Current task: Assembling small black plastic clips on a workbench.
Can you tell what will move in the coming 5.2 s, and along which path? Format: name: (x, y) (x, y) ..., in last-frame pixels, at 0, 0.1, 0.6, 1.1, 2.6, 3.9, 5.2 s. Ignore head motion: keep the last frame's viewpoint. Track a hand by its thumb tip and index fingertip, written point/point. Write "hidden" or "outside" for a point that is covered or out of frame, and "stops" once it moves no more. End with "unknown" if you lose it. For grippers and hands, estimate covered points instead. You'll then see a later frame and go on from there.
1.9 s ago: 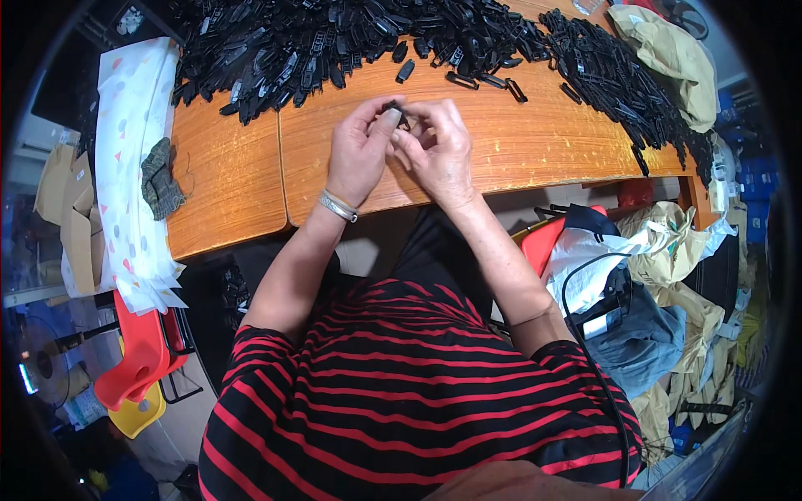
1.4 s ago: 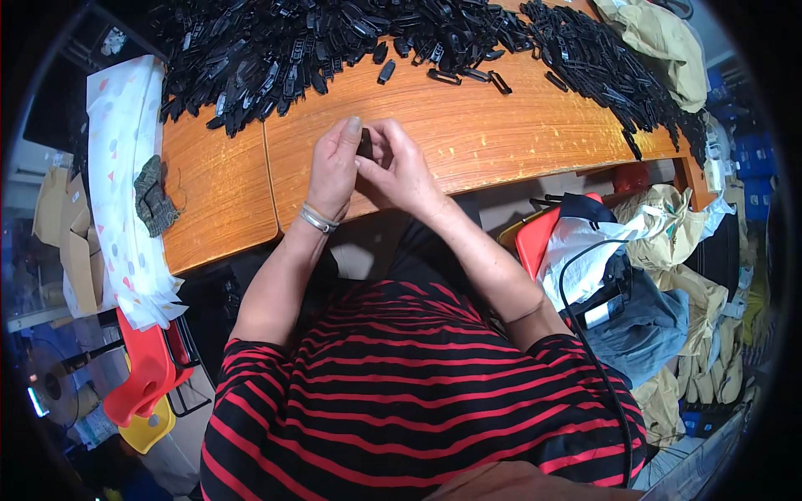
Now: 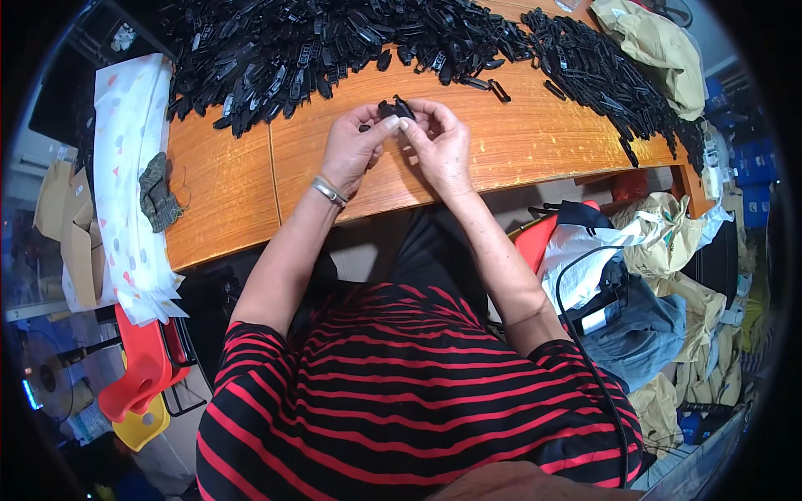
black plastic clip frame: (403, 108) (402, 111) (403, 109) (396, 130) hidden hidden hidden
left hand: (392, 116)/(392, 115) (392, 113)/(392, 111) (389, 117)/(389, 100) (391, 124)/(397, 109) (403, 67)/(414, 51) (329, 127)/(332, 97) (343, 146)/(341, 125)
right hand: (401, 119)/(408, 104) (401, 121)/(408, 108) (402, 119)/(408, 104) (392, 136)/(405, 119) (445, 71)/(444, 53) (396, 116)/(396, 101) (382, 150)/(391, 140)

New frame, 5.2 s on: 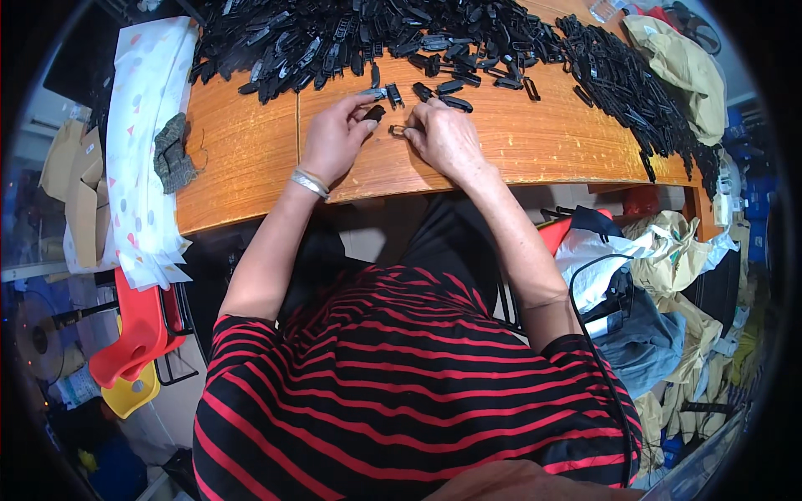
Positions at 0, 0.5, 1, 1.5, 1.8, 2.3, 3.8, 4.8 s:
black plastic clip body: (373, 114) (382, 116) (388, 114) (393, 117) (390, 136) hidden hidden hidden
black plastic clip body: (373, 93) (373, 93) (373, 93) (373, 93) (373, 93) (372, 95) (390, 102) hidden
black plastic clip frame: (424, 93) (424, 93) (424, 93) (424, 93) (424, 93) (422, 97) (404, 106) hidden
left hand: (369, 123)/(369, 103) (390, 121)/(390, 114) (388, 122)/(392, 107) (394, 125)/(401, 105) (386, 124)/(402, 138) (366, 95)/(369, 97) (393, 112)/(394, 96) (336, 155)/(349, 156)
right hand: (408, 131)/(417, 123) (405, 128)/(407, 115) (408, 128)/(412, 111) (406, 135)/(407, 114) (388, 155)/(405, 122) (404, 111)/(414, 93) (399, 116)/(408, 105) (332, 179)/(333, 147)

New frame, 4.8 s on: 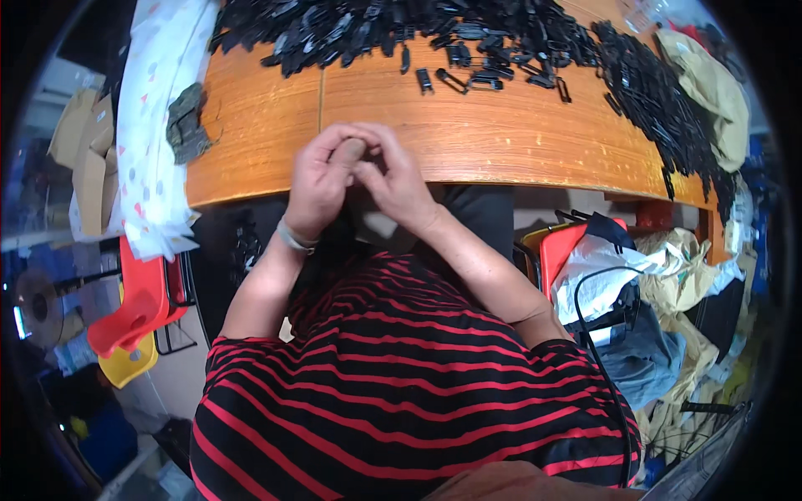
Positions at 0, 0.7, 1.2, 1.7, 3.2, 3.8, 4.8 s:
left hand: (360, 137)/(373, 139) (291, 207)/(284, 203) (409, 82)/(420, 76) (426, 94)/(428, 77) (419, 103)/(434, 119) (395, 47)/(390, 40) (382, 72)/(374, 70)
right hand: (353, 160)/(357, 127) (384, 143)/(388, 124) (451, 80)/(453, 61) (443, 96)/(451, 78) (403, 136)/(422, 103) (400, 66)/(417, 65) (420, 99)/(433, 99)

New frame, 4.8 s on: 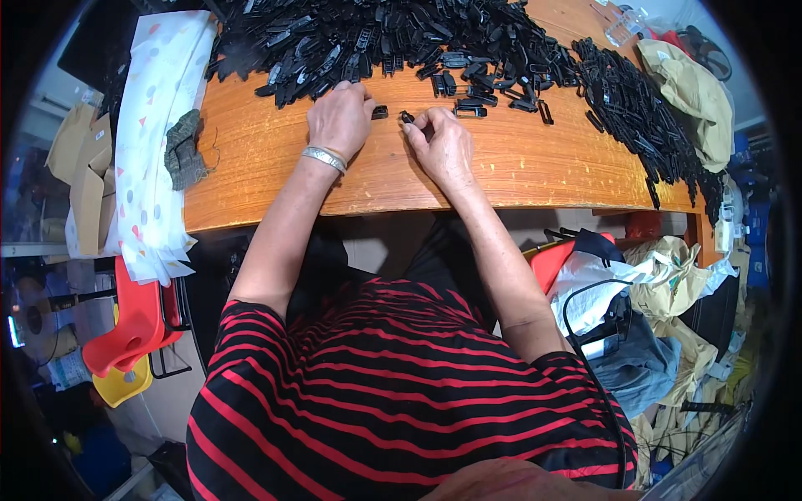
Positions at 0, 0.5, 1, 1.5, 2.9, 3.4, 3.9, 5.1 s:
black plastic clip body: (378, 113) (390, 116) (398, 115) (386, 142) hidden hidden hidden hidden
black plastic clip: hidden hidden hidden hidden hidden (425, 109) (422, 115) (414, 134)
left hand: (371, 102)/(363, 100) (390, 115)/(389, 106) (399, 125)/(401, 112) (377, 122)/(393, 132) (416, 90)/(412, 80) (424, 111)/(422, 99) (416, 107)/(418, 105) (412, 109)/(426, 127)
right hand: (408, 128)/(420, 128) (409, 125)/(417, 111) (405, 133)/(413, 117) (368, 157)/(385, 128) (446, 93)/(451, 87) (434, 109)/(438, 93) (433, 115)/(427, 95) (403, 146)/(426, 115)

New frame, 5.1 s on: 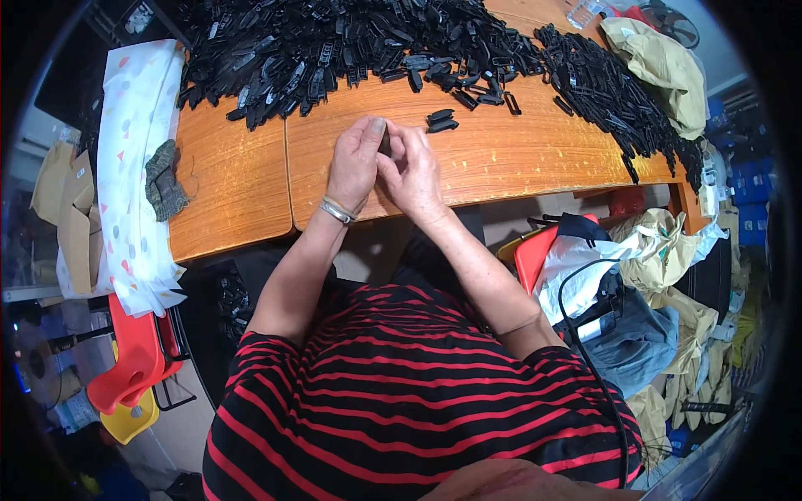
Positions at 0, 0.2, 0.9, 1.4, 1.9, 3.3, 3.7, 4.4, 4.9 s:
black plastic clip frame: (442, 127) (442, 127) (424, 132) (422, 136) hidden (399, 124) (398, 123) hidden hidden
black plastic clip body: hidden hidden (395, 85) (392, 98) (395, 106) (385, 119) (387, 120) (387, 148) hidden
left hand: (379, 118)/(395, 133) (383, 117)/(397, 135) (386, 87)/(385, 82) (393, 91)/(379, 85) (396, 106)/(391, 85) (386, 128)/(386, 113) (385, 128)/(382, 111) (381, 135)/(392, 135) (258, 223)/(257, 237)
right hand: (375, 155)/(394, 122) (373, 157)/(388, 126) (433, 133)/(438, 130) (424, 137)/(432, 132) (423, 105)/(426, 98) (401, 130)/(402, 107) (406, 131)/(408, 110) (383, 160)/(399, 130) (334, 206)/(333, 177)

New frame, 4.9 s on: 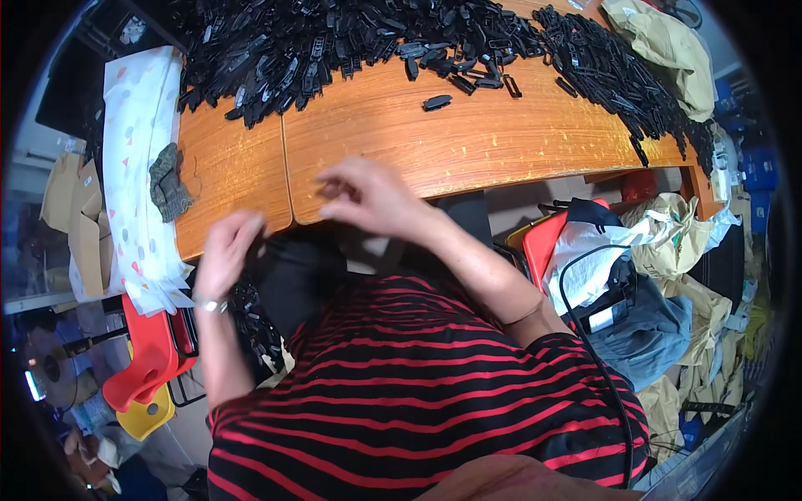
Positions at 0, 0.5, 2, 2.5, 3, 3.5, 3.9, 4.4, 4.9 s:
black plastic clip piece: (436, 103) (422, 105) (408, 113) (409, 107) (403, 110) (410, 124) (376, 115) hidden hidden
left hand: (259, 220)/(259, 233) (389, 128)/(388, 114) (405, 110)/(405, 95) (406, 112)/(406, 103) (408, 113)/(414, 107) (409, 102)/(419, 119) (378, 84)/(391, 102) (419, 66)/(411, 60) (421, 80)/(401, 80)
right hand: (332, 199)/(331, 169) (422, 109)/(422, 104) (416, 113)/(416, 104) (420, 113)/(422, 100) (413, 125)/(418, 109) (400, 135)/(415, 110) (401, 123)/(410, 107) (416, 113)/(427, 106) (432, 120)/(440, 106)

